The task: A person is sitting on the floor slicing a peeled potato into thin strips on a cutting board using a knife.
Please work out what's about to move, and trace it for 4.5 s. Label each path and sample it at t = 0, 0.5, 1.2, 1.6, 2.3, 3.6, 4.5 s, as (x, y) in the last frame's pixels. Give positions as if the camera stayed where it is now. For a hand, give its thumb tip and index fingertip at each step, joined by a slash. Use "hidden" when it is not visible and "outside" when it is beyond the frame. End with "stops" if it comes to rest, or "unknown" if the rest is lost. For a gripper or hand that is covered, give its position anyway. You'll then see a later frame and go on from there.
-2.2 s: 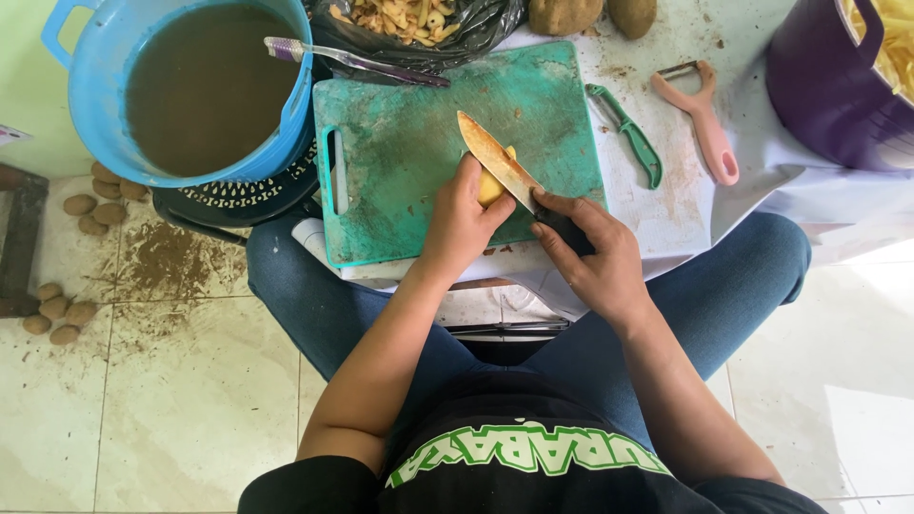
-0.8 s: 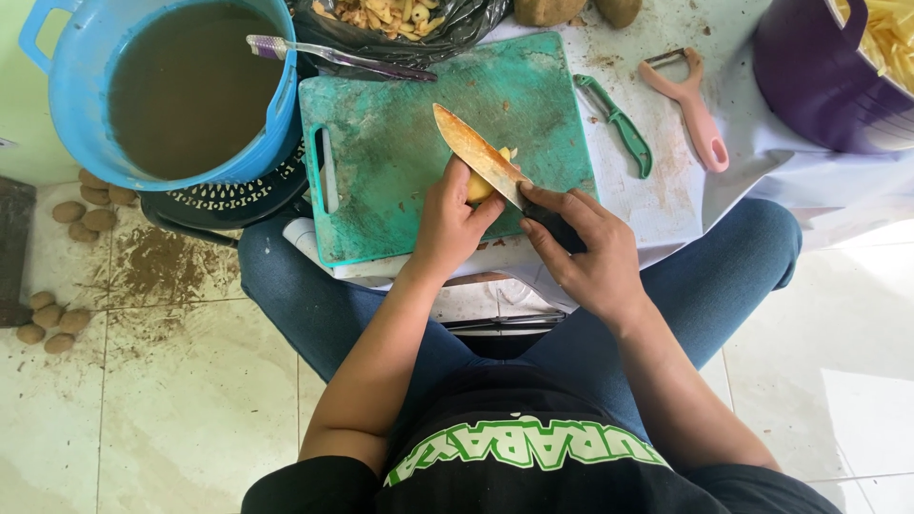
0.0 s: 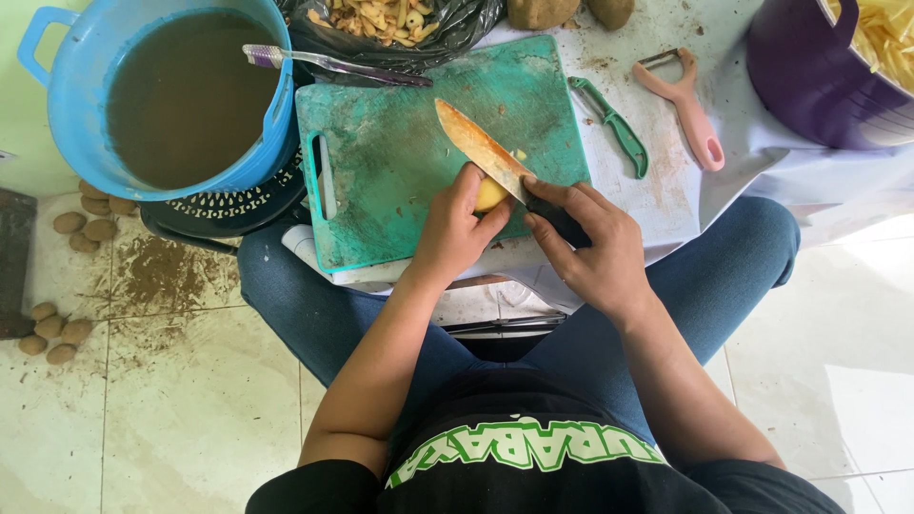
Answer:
black-handled kitchen knife: (503, 170) (566, 183) (556, 116) (566, 159) (582, 117) (486, 195) (611, 109)
peeled yellow potato: (488, 190) (423, 161) (424, 165) (423, 166) (422, 167) (374, 177) (383, 176)
left hand: (517, 197)/(495, 188) (452, 159)/(427, 150) (452, 169)/(424, 153) (450, 170)/(424, 154) (451, 165)/(424, 158) (401, 170)/(367, 168) (406, 170)/(375, 167)
right hand: (528, 216)/(527, 189) (597, 212)/(588, 190) (591, 132)/(593, 120) (606, 172)/(603, 163) (609, 139)/(611, 123) (525, 220)/(516, 191) (626, 153)/(635, 126)

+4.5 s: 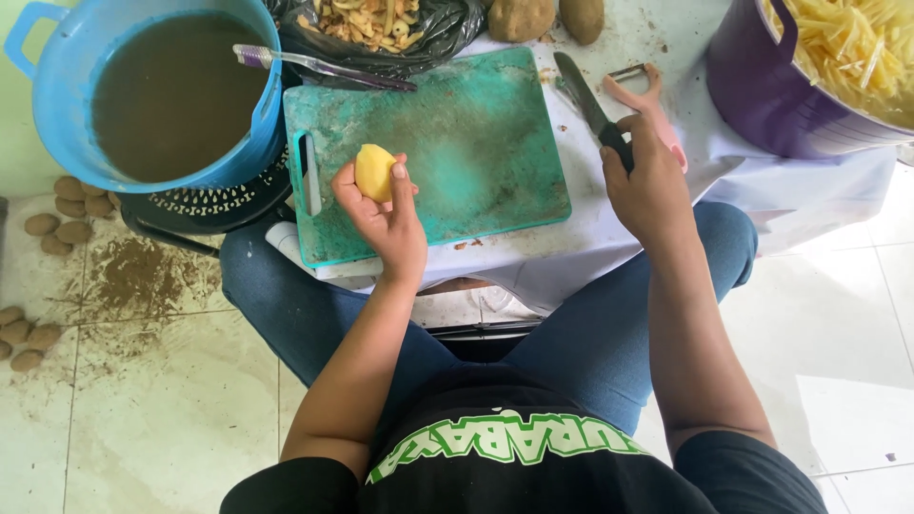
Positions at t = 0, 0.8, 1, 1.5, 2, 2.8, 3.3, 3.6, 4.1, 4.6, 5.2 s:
black-handled kitchen knife: (593, 111) (589, 155) (534, 185) (494, 184) (532, 211) (519, 226) (475, 167) (460, 175) stops
peeled yellow potato: (376, 171) (419, 137) (456, 154) (456, 157) (463, 162) (448, 182) (428, 166) (425, 175) (434, 170) (441, 174) (441, 189)
left hand: (398, 166)/(368, 162) (431, 141)/(417, 127) (473, 153)/(440, 132) (449, 189)/(445, 151) (474, 195)/(473, 147) (476, 202)/(439, 167) (422, 155)/(429, 155) (446, 191)/(434, 153) (467, 199)/(433, 162) (473, 201)/(442, 172) (482, 208)/(441, 178)
right hand: (608, 152)/(616, 128) (602, 203)/(610, 178) (552, 229)/(558, 207) (509, 231)/(508, 200) (540, 243)/(542, 213) (522, 247)/(523, 217) (498, 209)/(508, 161) (486, 211)/(499, 151) stops

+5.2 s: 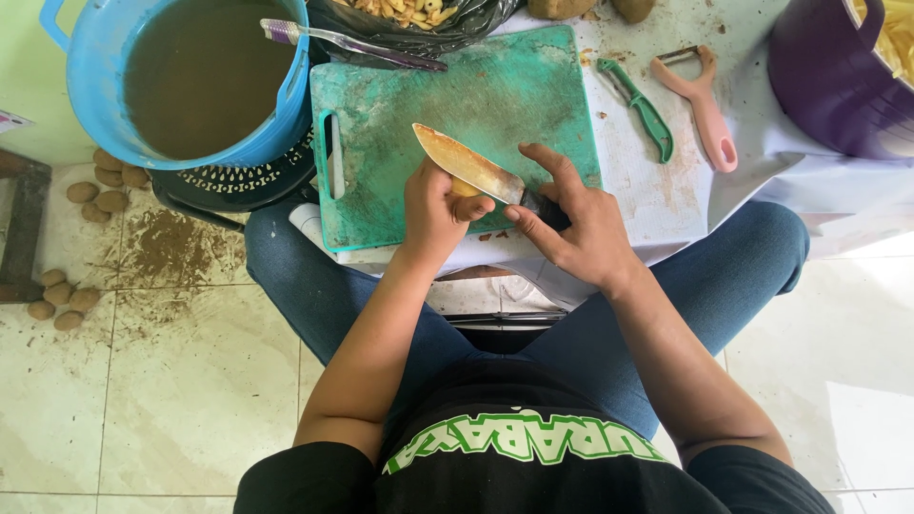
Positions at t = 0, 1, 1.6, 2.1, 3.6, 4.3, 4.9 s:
black-handled kitchen knife: (487, 176) (487, 183) (523, 170) (600, 153) (565, 212) (533, 211) (524, 196)
peeled yellow potato: (464, 183) (462, 176) (466, 175) (463, 173) (486, 155) (489, 181) (495, 173)
left hand: (506, 204)/(465, 170) (492, 210)/(467, 168) (487, 213)/(462, 167) (487, 204)/(460, 165) (474, 129)/(457, 99) (499, 203)/(493, 175) (510, 190)/(504, 185)
right hand: (511, 214)/(525, 144) (511, 216)/(524, 145) (544, 191)/(537, 156) (608, 195)/(612, 187) (576, 255)/(589, 231) (554, 261)/(549, 223) (543, 244)/(539, 198)

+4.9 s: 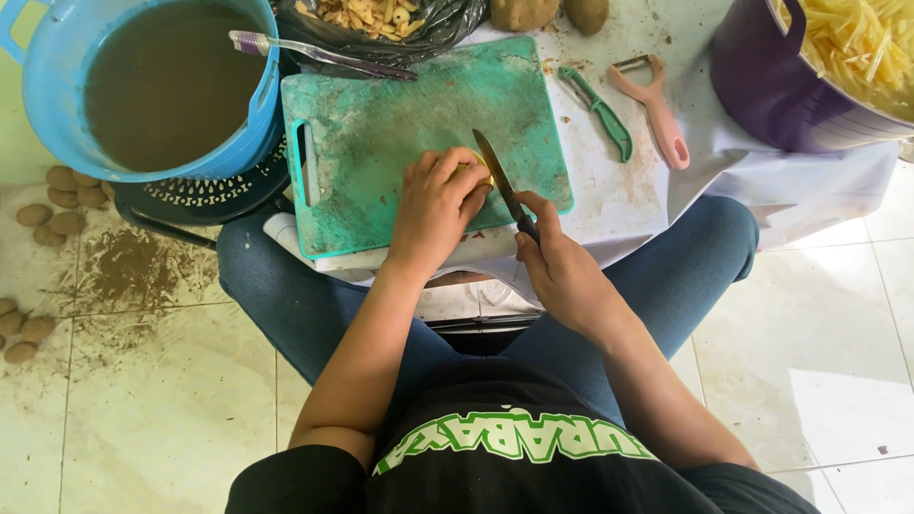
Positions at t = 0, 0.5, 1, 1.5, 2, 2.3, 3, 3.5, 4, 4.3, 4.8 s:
black-handled kitchen knife: (507, 191) (496, 172) (509, 166) (498, 167) (504, 170) (496, 161) (502, 167) (515, 182) (490, 158) (503, 184) (496, 160)
left hand: (492, 186)/(486, 182) (492, 185)/(489, 172) (495, 182)/(487, 160) (493, 176)/(486, 159) (496, 178)/(487, 160) (495, 177)/(488, 159) (494, 176)/(485, 160) stops
right hand: (526, 237)/(521, 193) (515, 220)/(504, 189) (530, 219)/(519, 182) (524, 227)/(510, 186) (527, 222)/(515, 181) (519, 217)/(507, 180) (523, 221)/(511, 183) (537, 234)/(527, 198) (519, 215)/(505, 178) (535, 242)/(513, 205) (521, 217)/(510, 180)

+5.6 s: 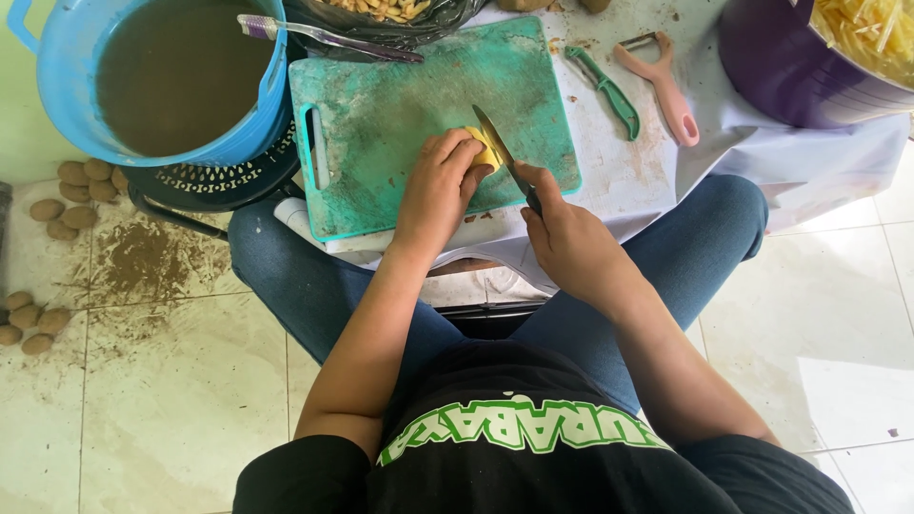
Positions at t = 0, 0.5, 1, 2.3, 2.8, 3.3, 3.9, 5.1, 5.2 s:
black-handled kitchen knife: (508, 160) (491, 150) (505, 152) (521, 149) (507, 172) (516, 158) (493, 148) (489, 151) (499, 167)
right hand: (531, 212)/(519, 172) (521, 205)/(502, 166) (529, 208)/(518, 173) (539, 195)/(534, 154) (527, 219)/(518, 181) (541, 209)/(528, 170) (526, 204)/(504, 165) (521, 206)/(502, 168) (529, 219)/(509, 181)

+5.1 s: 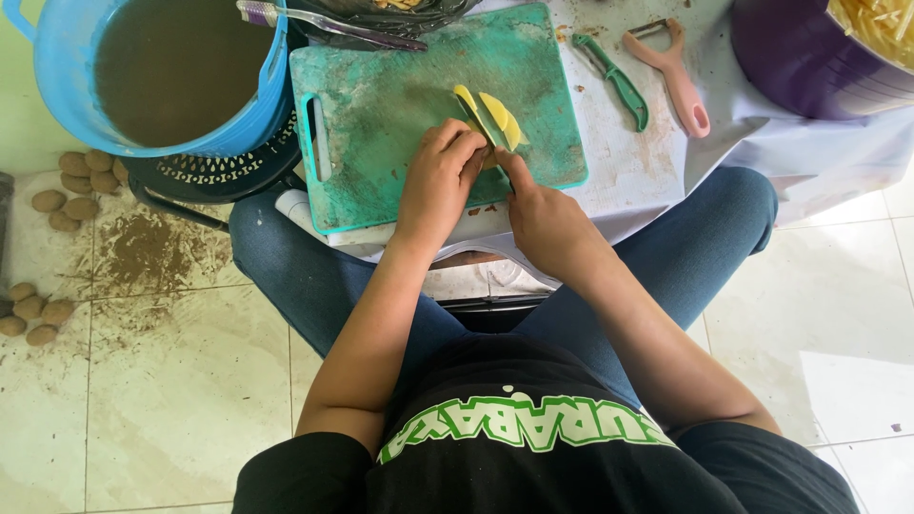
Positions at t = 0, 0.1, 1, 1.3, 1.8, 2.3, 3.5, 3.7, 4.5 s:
black-handled kitchen knife: (490, 143) (500, 159) (493, 147) (498, 163) (518, 144) (520, 158) (495, 160) (505, 172) (507, 157)
left hand: (488, 146)/(483, 155) (488, 145)/(483, 156) (488, 145)/(481, 158) (486, 147)/(479, 157) (484, 148)/(480, 145) (473, 148)/(471, 140) (480, 150)/(479, 157) stops
right hand: (522, 199)/(502, 160) (530, 213)/(510, 174) (523, 204)/(506, 165) (524, 213)/(508, 174) (536, 192)/(528, 152) (541, 207)/(536, 163) (520, 211)/(503, 175) (531, 221)/(518, 184) (534, 208)/(522, 170)

